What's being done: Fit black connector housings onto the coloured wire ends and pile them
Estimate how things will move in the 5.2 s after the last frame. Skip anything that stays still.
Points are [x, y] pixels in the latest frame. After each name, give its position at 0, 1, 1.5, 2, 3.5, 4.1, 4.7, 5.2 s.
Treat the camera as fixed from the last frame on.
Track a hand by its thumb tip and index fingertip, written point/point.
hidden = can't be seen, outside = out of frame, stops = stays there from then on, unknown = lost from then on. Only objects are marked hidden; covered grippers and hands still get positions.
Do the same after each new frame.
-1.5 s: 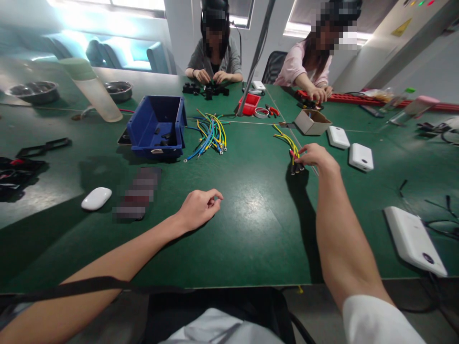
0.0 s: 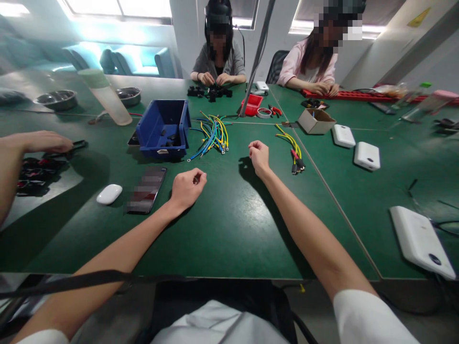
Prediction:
black connector housing: hidden hidden hidden hidden [163, 124] [191, 142] [226, 195] [227, 205]
left hand: [206, 176]/[204, 181] [179, 137]/[174, 131] [177, 144]/[178, 142] [177, 139]/[176, 136] [167, 123]/[166, 123] [199, 144]/[198, 142] [229, 197]/[230, 196] [230, 206]/[231, 202]

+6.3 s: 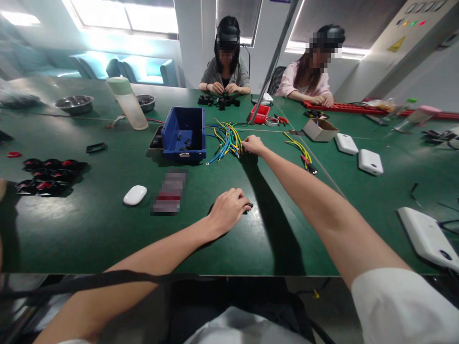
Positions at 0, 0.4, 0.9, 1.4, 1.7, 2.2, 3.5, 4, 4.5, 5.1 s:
black connector housing: [247, 207] [247, 207] [247, 207] [247, 203] [244, 199] [240, 196] [242, 196] [242, 193] [243, 189] [244, 190]
yellow-green wire with ring terminals: hidden hidden [235, 135] [240, 129] [249, 130] [257, 144] [288, 161] [294, 164] [298, 164] [298, 166]
left hand: [250, 208]/[249, 206] [250, 208]/[248, 206] [249, 208]/[249, 206] [250, 204]/[249, 201] [247, 199]/[247, 197] [245, 197]/[244, 197] [247, 197]/[248, 193] [246, 195]/[248, 191] [245, 191]/[247, 186] [248, 193]/[247, 188]

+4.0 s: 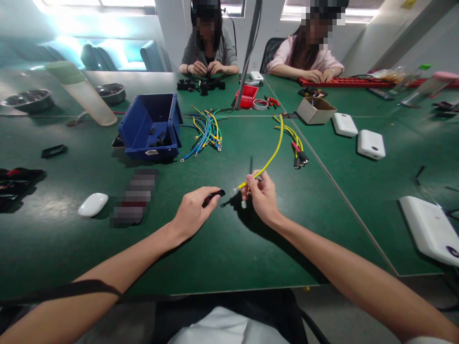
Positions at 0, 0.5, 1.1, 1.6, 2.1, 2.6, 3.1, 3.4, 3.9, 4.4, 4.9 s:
yellow-green wire with ring terminals: [273, 157] [277, 158] [277, 159] [280, 162] [291, 162] [295, 161] [294, 160] [294, 159] [294, 158] [294, 160] [301, 161]
right hand: [247, 176]/[250, 180] [248, 177]/[251, 181] [248, 177]/[251, 179] [248, 178]/[251, 180] [249, 182]/[254, 183] [247, 184]/[253, 185] [246, 185]/[251, 186] [245, 185]/[251, 186] [243, 186]/[249, 187] [240, 189]/[245, 190] [237, 191]/[241, 191]

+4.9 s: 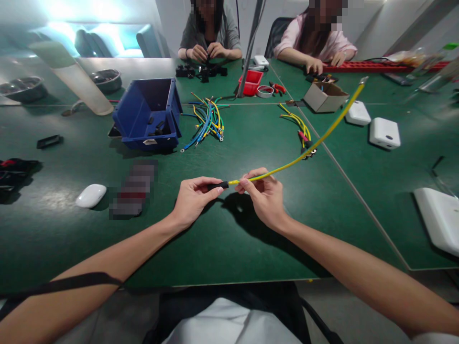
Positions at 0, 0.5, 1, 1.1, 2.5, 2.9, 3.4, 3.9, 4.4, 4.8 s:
yellow-green wire with ring terminals: [314, 147] [308, 149] [316, 149] [313, 148] [283, 154] stops

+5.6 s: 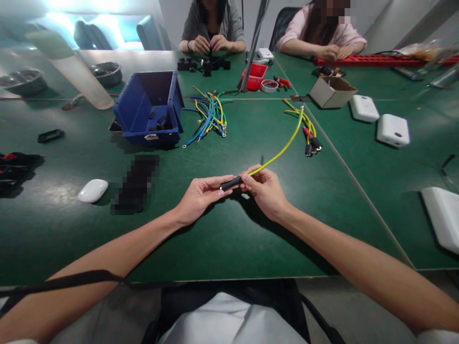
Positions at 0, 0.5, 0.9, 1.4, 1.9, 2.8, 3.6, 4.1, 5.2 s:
yellow-green wire with ring terminals: [283, 150] [287, 149] [286, 149] [286, 149] [291, 152] [285, 152] [282, 150] [252, 161] [263, 133]
left hand: [230, 194]/[235, 177] [231, 194]/[236, 176] [231, 194]/[236, 177] [234, 196]/[236, 178] [227, 193]/[232, 179] [234, 196]/[232, 184] [238, 199]/[235, 194] [224, 194]/[222, 199] [235, 195]/[233, 182]
right hand: [241, 177]/[244, 177] [241, 176]/[243, 178] [241, 176]/[243, 179] [239, 177]/[241, 179] [236, 176]/[236, 169] [239, 179]/[245, 171] [237, 185]/[239, 171] [230, 186]/[232, 171] [239, 178]/[239, 153]

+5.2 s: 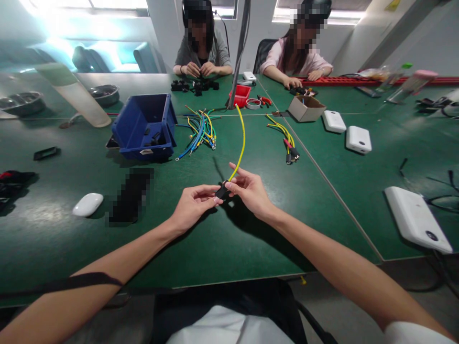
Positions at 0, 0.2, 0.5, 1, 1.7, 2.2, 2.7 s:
black connector housing: [222, 192] [222, 193] [222, 192] [225, 190] [236, 181] [263, 166] [277, 147]
yellow-green wire with ring terminals: [244, 146] [242, 145] [242, 143] [242, 138] [255, 130] [264, 118] [260, 105]
left hand: [222, 201]/[221, 190] [222, 203]/[221, 190] [223, 203]/[221, 191] [223, 201]/[221, 192] [209, 202]/[214, 197] [204, 201]/[211, 198] [202, 199]/[211, 198]
right hand: [225, 185]/[226, 163] [224, 186]/[225, 164] [225, 185]/[225, 161] [226, 183]/[227, 159] [238, 176]/[247, 149] [260, 162]/[260, 133] [274, 143]/[265, 121]

